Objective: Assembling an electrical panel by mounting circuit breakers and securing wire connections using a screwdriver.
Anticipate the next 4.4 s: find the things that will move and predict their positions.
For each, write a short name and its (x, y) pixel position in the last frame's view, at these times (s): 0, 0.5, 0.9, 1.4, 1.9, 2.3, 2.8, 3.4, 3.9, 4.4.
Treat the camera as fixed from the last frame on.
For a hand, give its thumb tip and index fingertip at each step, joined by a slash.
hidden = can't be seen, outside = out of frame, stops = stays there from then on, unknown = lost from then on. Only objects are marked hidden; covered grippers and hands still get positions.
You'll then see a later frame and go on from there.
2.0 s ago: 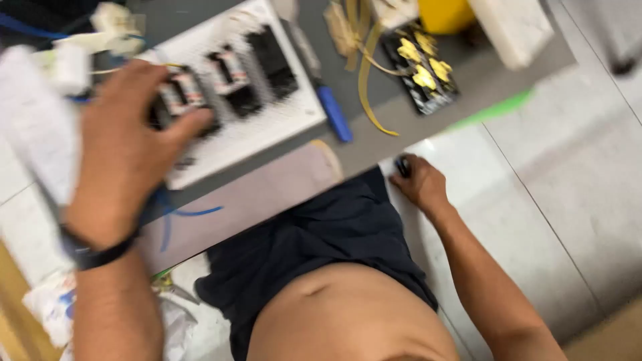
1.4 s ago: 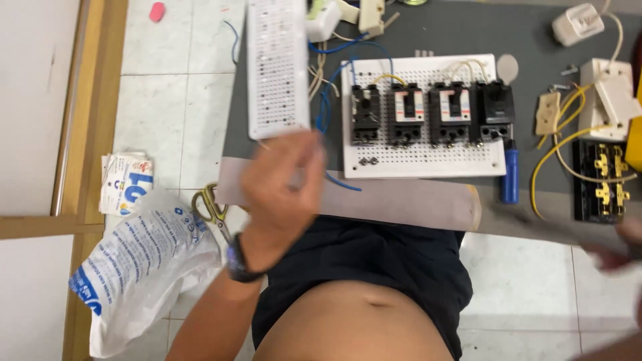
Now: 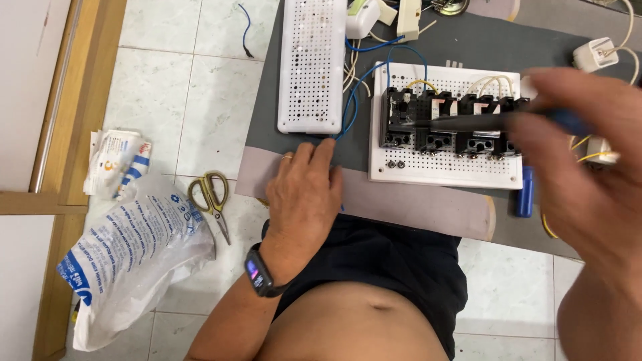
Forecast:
black precision screwdriver with blue cap: (502, 122) (506, 195) (515, 202) (446, 220) (478, 226) (492, 214) (497, 215) (501, 213) (505, 212) (493, 225)
short blue wire: (339, 201) (335, 174) (351, 146) (397, 251) (395, 223) (398, 182) (396, 173) (396, 171) (400, 167) (397, 175)
left hand: (332, 170)/(329, 143) (339, 169)/(333, 153) (337, 156)/(335, 158) (404, 236)/(404, 249) (395, 226)/(389, 234) (398, 185)/(389, 192) (393, 179)/(383, 190) (391, 179)/(382, 189) (397, 171)/(395, 177) (394, 177)/(397, 167)
right hand: (521, 122)/(534, 76) (504, 192)/(539, 151) (512, 197)/(556, 164) (421, 214)/(418, 228) (488, 190)/(475, 177) (546, 167)/(492, 176) (555, 172)/(496, 178) (559, 174)/(498, 179) (581, 181)/(501, 180) (560, 246)/(515, 226)

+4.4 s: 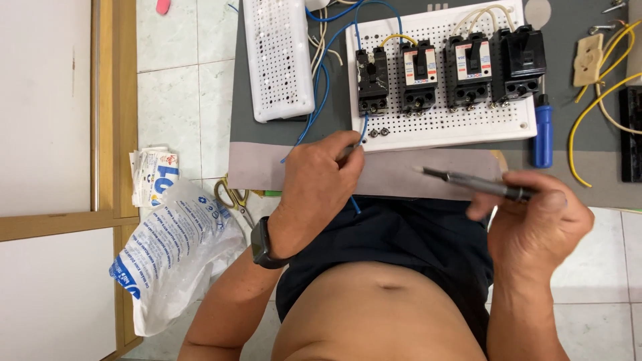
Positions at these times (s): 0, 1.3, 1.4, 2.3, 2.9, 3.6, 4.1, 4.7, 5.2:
black precision screwdriver with blue cap: (480, 185) (622, 137) (561, 149) (539, 170) (566, 120) (510, 161) (502, 153) (487, 146) (602, 192)
blue-handled flat screwdriver: (542, 125) (542, 125) (542, 125) (521, 173) (523, 131) stops
short blue wire: (358, 148) (339, 147) (346, 151) (365, 131) (358, 136) (351, 143) (348, 134) (347, 129) (309, 108)
left hand: (355, 151)/(357, 140) (350, 128)/(345, 136) (351, 128)/(345, 139) (366, 133)/(352, 132) (352, 140)/(349, 143) (348, 131)/(345, 123) (346, 132)/(341, 118) (351, 137)/(345, 126) (308, 135)/(307, 122)
right hand: (551, 199)/(511, 181) (575, 175)/(595, 160) (544, 149)/(575, 153) (523, 197)/(533, 190) (583, 138)/(604, 131) (530, 155)/(570, 146) (521, 145)/(561, 120) (499, 142)/(537, 110) (595, 134)/(597, 114)

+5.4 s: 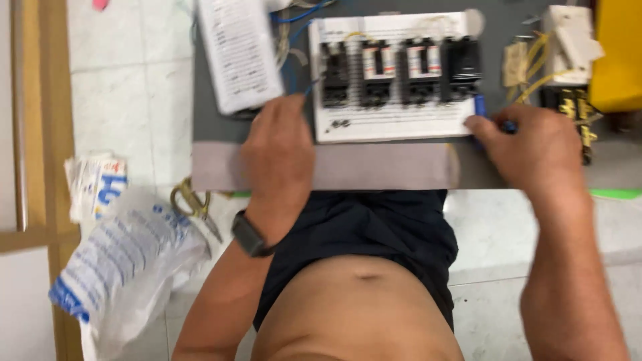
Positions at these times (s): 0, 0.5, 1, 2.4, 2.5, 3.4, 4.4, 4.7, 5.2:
black precision screwdriver with blue cap: (510, 127) (556, 223) (393, 232) (371, 195) (369, 196) hidden (402, 24) (399, 33) (398, 22)
blue-handled flat screwdriver: (480, 108) (489, 144) (329, 169) (329, 166) (330, 168) (298, 181) (306, 178) (301, 155) (313, 149)
short blue wire: (305, 92) (296, 110) (296, 110) (296, 110) (296, 110) (296, 110) (296, 110) hidden hidden
white perforated board with circuit breakers: (393, 76) (393, 76) (393, 76) (393, 76) (393, 76) (401, 71) (419, 73) (424, 83) (424, 78)
left hand: (296, 118)/(300, 97) (331, 173)/(330, 159) (344, 156)/(341, 142) (338, 143)/(343, 135) (338, 145)/(344, 137) (316, 156)/(319, 133) (317, 157)/(319, 129) (316, 133)/(323, 114) (326, 123)/(331, 109)
right hand: (476, 123)/(501, 126) (523, 173)/(527, 162) (353, 198)/(359, 163) (331, 189)/(344, 152) (330, 190)/(343, 154) (368, 107)/(355, 26) (404, 89)/(370, 20) (405, 97)/(370, 41) (401, 92)/(367, 30)

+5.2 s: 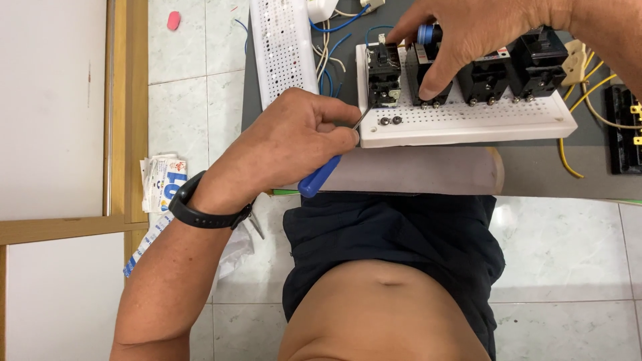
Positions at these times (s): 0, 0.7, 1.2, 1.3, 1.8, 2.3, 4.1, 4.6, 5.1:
black precision screwdriver with blue cap: (426, 35) (424, 38) (424, 36) (425, 36) (429, 38) (427, 39) (430, 27) (448, 85) (539, 167)
blue-handled flat screwdriver: (327, 165) (332, 174) (335, 176) (338, 176) (341, 179) (343, 178) (310, 188) (345, 114) (356, 109)
short blue wire: (322, 122) (322, 122) (322, 122) (322, 122) (322, 122) (322, 122) (322, 122) (320, 134) (320, 145)
white perforated board with circuit breakers: (459, 88) (457, 89) (456, 89) (456, 89) (463, 92) (461, 91) (461, 86) (444, 103) (449, 84)
left hand: (346, 139)/(353, 124) (348, 144)/(359, 122) (352, 142)/(358, 121) (355, 140)/(359, 118) (356, 146)/(362, 125) (360, 141)/(361, 118) (323, 174)/(321, 153) (358, 116)/(345, 104) (314, 121)/(307, 123)
right hand: (430, 105)/(395, 45) (427, 106)/(395, 48) (426, 108)/(395, 47) (426, 106)/(395, 47) (431, 111)/(401, 49) (428, 110)/(399, 49) (443, 78)/(411, 23) (447, 123)/(420, 61) (609, 70)/(564, 25)

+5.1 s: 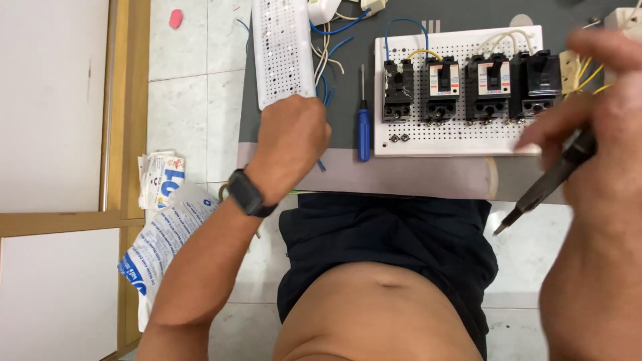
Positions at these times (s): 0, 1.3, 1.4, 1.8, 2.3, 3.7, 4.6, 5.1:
black precision screwdriver with blue cap: (552, 180) (510, 140) (509, 141) (506, 141) (457, 134) hidden (396, 116) (389, 115)
short blue wire: (321, 145) (378, 151) (376, 149) (377, 146) (382, 146) (382, 155) (374, 151) (378, 150)
left hand: (317, 121)/(309, 123) (369, 157)/(364, 170) (365, 158)/(360, 171) (368, 151)/(364, 164) (380, 134)/(371, 145) (380, 138)/(376, 126) (373, 134)/(373, 130) (376, 133)/(373, 126)
right hand: (637, 87)/(584, 35) (531, 129)/(582, 91) (528, 128)/(577, 92) (520, 131)/(571, 92) (456, 123)/(491, 76) (386, 108)/(374, 94) (391, 94)/(396, 81) (399, 107)/(376, 75)

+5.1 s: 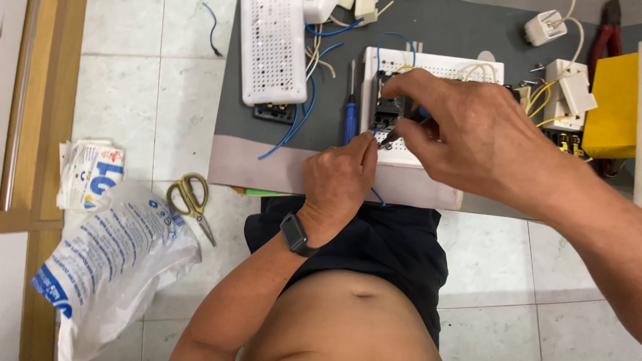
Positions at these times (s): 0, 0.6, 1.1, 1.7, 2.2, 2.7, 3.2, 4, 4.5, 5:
black precision screwdriver with blue cap: (401, 128) (421, 114) (414, 124) (408, 130) (402, 144) (403, 149) (403, 150) (408, 150) (399, 154) (408, 149)
short blue wire: (372, 160) (366, 134) (367, 134) (369, 159) (367, 170) stops
left hand: (369, 144)/(366, 137) (365, 124)/(360, 125) (365, 122)/(359, 129) (371, 146)/(366, 151) (367, 155)/(361, 163) stops
right hand: (411, 123)/(394, 89) (425, 130)/(418, 99) (430, 131)/(420, 119) (399, 112)/(405, 106) (418, 140)/(392, 115) (403, 137)/(391, 124) (394, 134)/(402, 127) (408, 150)/(398, 132) (403, 139)/(386, 124) (393, 145)/(409, 133)

